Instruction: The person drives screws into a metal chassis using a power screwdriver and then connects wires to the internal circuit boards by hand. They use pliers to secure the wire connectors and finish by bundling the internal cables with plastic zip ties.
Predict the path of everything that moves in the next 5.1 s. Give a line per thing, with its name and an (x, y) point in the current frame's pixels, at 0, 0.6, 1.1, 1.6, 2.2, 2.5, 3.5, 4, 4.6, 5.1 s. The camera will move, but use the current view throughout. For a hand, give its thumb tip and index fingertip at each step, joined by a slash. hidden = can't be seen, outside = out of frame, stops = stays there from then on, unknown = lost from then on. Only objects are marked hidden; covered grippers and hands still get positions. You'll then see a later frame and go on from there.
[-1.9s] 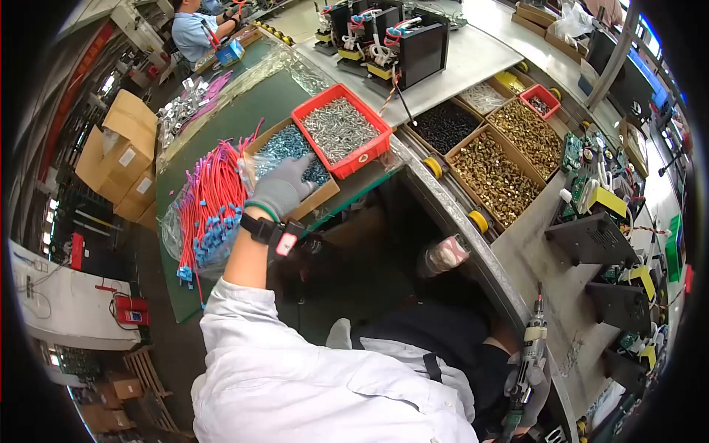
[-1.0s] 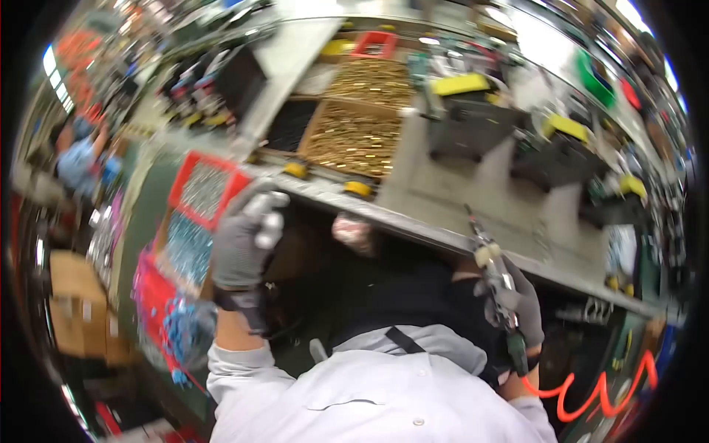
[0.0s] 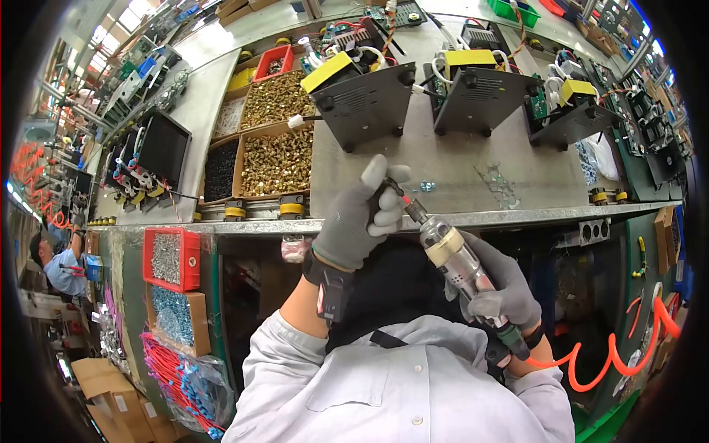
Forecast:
silver power screwdriver: (460, 264) (443, 269) (450, 233) (414, 222) (395, 215) (392, 217) (500, 220) (490, 242) (452, 272) (442, 273)
left hand: (371, 159)/(407, 175) (362, 166)/(389, 183) (304, 92)/(305, 36) (335, 96)/(359, 53) (344, 102)/(372, 55) (335, 98)/(363, 54) (337, 163)/(351, 160) (413, 147)/(437, 168) (377, 147)/(392, 172) (347, 144)/(374, 166)
right hand: (478, 310)/(449, 238) (451, 314)/(442, 233) (462, 283)/(441, 209) (425, 259)/(408, 188) (404, 253)/(390, 185) (396, 256)/(387, 185) (505, 201)/(487, 202) (505, 265)/(477, 217) (463, 321)/(449, 235) (454, 327)/(436, 235)

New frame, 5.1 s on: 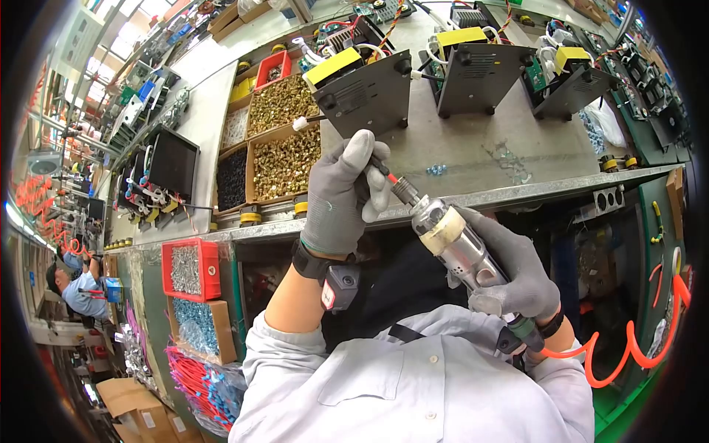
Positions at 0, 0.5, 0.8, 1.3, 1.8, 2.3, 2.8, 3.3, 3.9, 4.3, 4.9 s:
silver power screwdriver: (461, 250) (450, 207) (440, 192) (451, 196) (514, 236) (492, 245) (476, 245) (467, 241) (446, 193) (438, 185) (513, 219)
left hand: (352, 131)/(381, 151) (377, 81)/(347, 48) (375, 76)/(352, 51) (369, 80)/(350, 46) (432, 175)/(431, 168) (394, 155)/(403, 151) (376, 150)/(392, 141) (383, 159)/(384, 133) (340, 53)/(326, 37) (354, 55)/(342, 53) (419, 181)/(421, 177)
right hand: (479, 303)/(451, 214) (456, 245)/(442, 173) (443, 226)/(430, 160) (457, 225)/(437, 161) (525, 258)/(502, 205) (510, 282)/(477, 213) (497, 288)/(462, 213) (486, 287)/(454, 208) (448, 240)/(439, 156) (440, 221)/(432, 146) (523, 254)/(503, 189)

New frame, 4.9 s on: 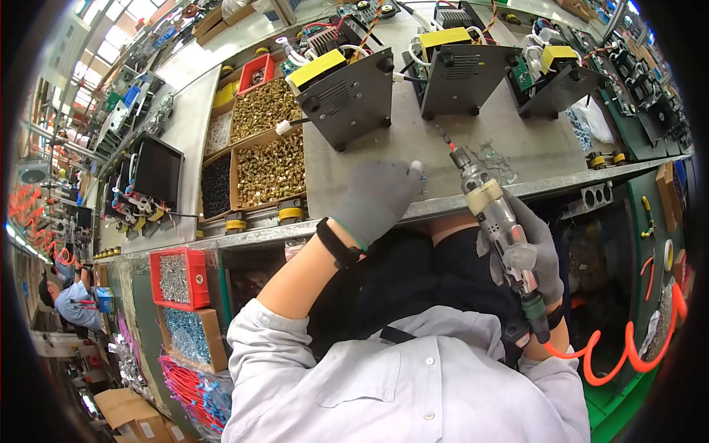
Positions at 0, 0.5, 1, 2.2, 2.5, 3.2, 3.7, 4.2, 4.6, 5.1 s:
silver power screwdriver: (498, 221) (463, 250) (433, 250) (501, 231) (502, 243) (500, 238) (499, 234) (512, 206) (534, 202) (553, 183)
black metal chassis with yellow transformer: (461, 72) (461, 72) (461, 72) (461, 72) (461, 72) (461, 72) (461, 72) (465, 70) (495, 73) (493, 71)
left hand: (403, 184)/(405, 180) (375, 152)/(390, 155) (343, 154)/(366, 149) (399, 182)/(403, 169) (402, 193)/(401, 189) (422, 154)/(426, 139) (434, 138)/(445, 118) (419, 56)/(460, 23) (457, 75)/(495, 34) (450, 65)/(483, 36)
right hand: (510, 257)/(488, 190) (479, 291)/(451, 214) (435, 292)/(430, 206) (508, 262)/(491, 189) (513, 278)/(490, 206) unknown

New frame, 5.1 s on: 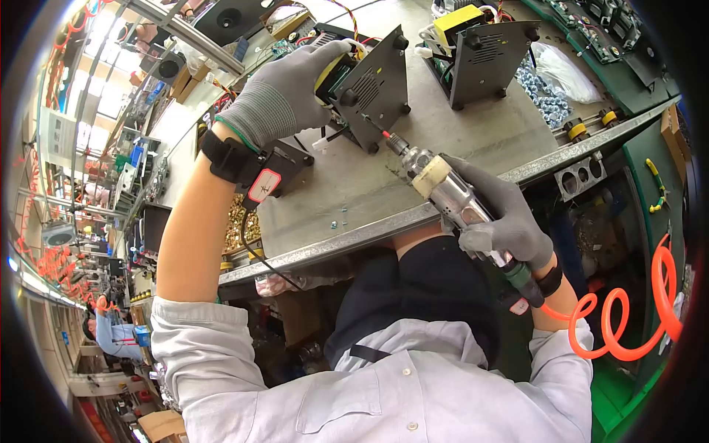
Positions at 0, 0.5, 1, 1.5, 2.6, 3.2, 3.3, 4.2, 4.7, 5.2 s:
silver power screwdriver: (454, 199) (455, 192) (458, 189) (460, 180) (438, 199) (437, 192) (435, 193) (427, 196) (454, 236) (439, 271)
black metal chassis with yellow transformer: (366, 86) (371, 83) (371, 81) (369, 79) (355, 94) stops
left hand: (319, 101)/(345, 51) (329, 103)/(339, 45) (330, 103)/(338, 44) (327, 102)/(336, 43) (314, 112)/(324, 57) (321, 110)/(334, 54) (319, 109)/(331, 56) (320, 103)/(340, 50) (300, 209)/(308, 194) (341, 216)/(339, 213)
right hand: (473, 240)/(441, 162) (473, 226)/(444, 156) (475, 223)/(444, 155) (481, 219)/(444, 150) (461, 237)/(424, 167) (459, 229)/(413, 169) (458, 229)/(411, 169) (447, 238)/(407, 172) (471, 272)/(438, 207) (456, 312)/(424, 236)

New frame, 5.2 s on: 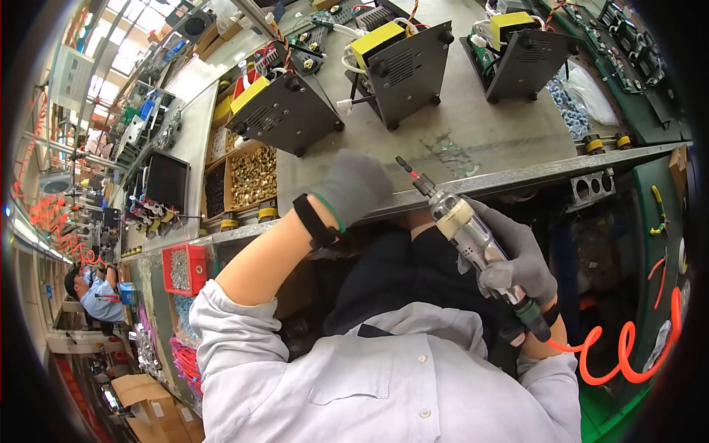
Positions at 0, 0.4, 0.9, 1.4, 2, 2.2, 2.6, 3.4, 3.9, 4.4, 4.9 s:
silver power screwdriver: (474, 240) (476, 239) (485, 230) (494, 173) (483, 165) (485, 164) (485, 168) (454, 247) (472, 242) (501, 234) (491, 162)
left hand: (369, 182)/(367, 179) (372, 131)/(398, 126) (400, 119)/(417, 121) (413, 57)/(392, 46) (411, 41)/(389, 29) (413, 46)/(390, 29) (393, 46)/(380, 16) (363, 180)/(390, 184) (366, 146)/(393, 144) (396, 116)/(417, 134) (394, 38)/(354, 8)
right hand: (491, 280)/(459, 207) (489, 291)/(462, 196) (491, 273)/(486, 185) (505, 198)/(480, 137) (494, 196)/(470, 133) (497, 191)/(472, 131) (499, 193)/(469, 136) (462, 272)/(439, 216) (499, 274)/(457, 207) (520, 281)/(482, 191) (502, 200)/(479, 126)

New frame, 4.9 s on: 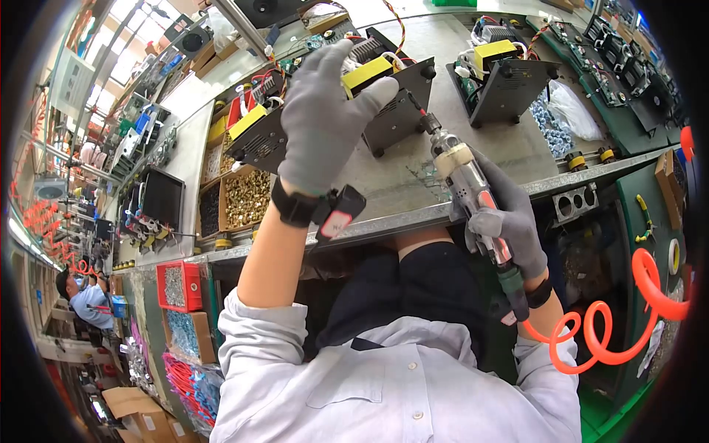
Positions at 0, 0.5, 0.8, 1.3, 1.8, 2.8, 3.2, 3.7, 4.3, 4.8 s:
silver power screwdriver: (470, 188) (459, 186) (454, 248) (411, 264) (438, 267) (440, 213) (431, 209) (424, 208) (463, 239) (467, 258)
left hand: (382, 75)/(347, 45) (377, 98)/(359, 61) (333, 191)/(330, 171) (323, 219)/(346, 218) (335, 181)/(359, 183) (333, 92)/(338, 89) (357, 83)/(348, 73) (358, 82)/(351, 71) (356, 199)/(363, 182) (380, 155)/(393, 155)
right hand: (479, 224)/(460, 154) (469, 212)/(451, 149) (467, 268)/(437, 219) (414, 274)/(393, 238) (453, 299)/(420, 238) (450, 247)/(426, 181) (442, 242)/(417, 175) (432, 238)/(410, 176) (476, 264)/(450, 207) (482, 297)/(456, 220)

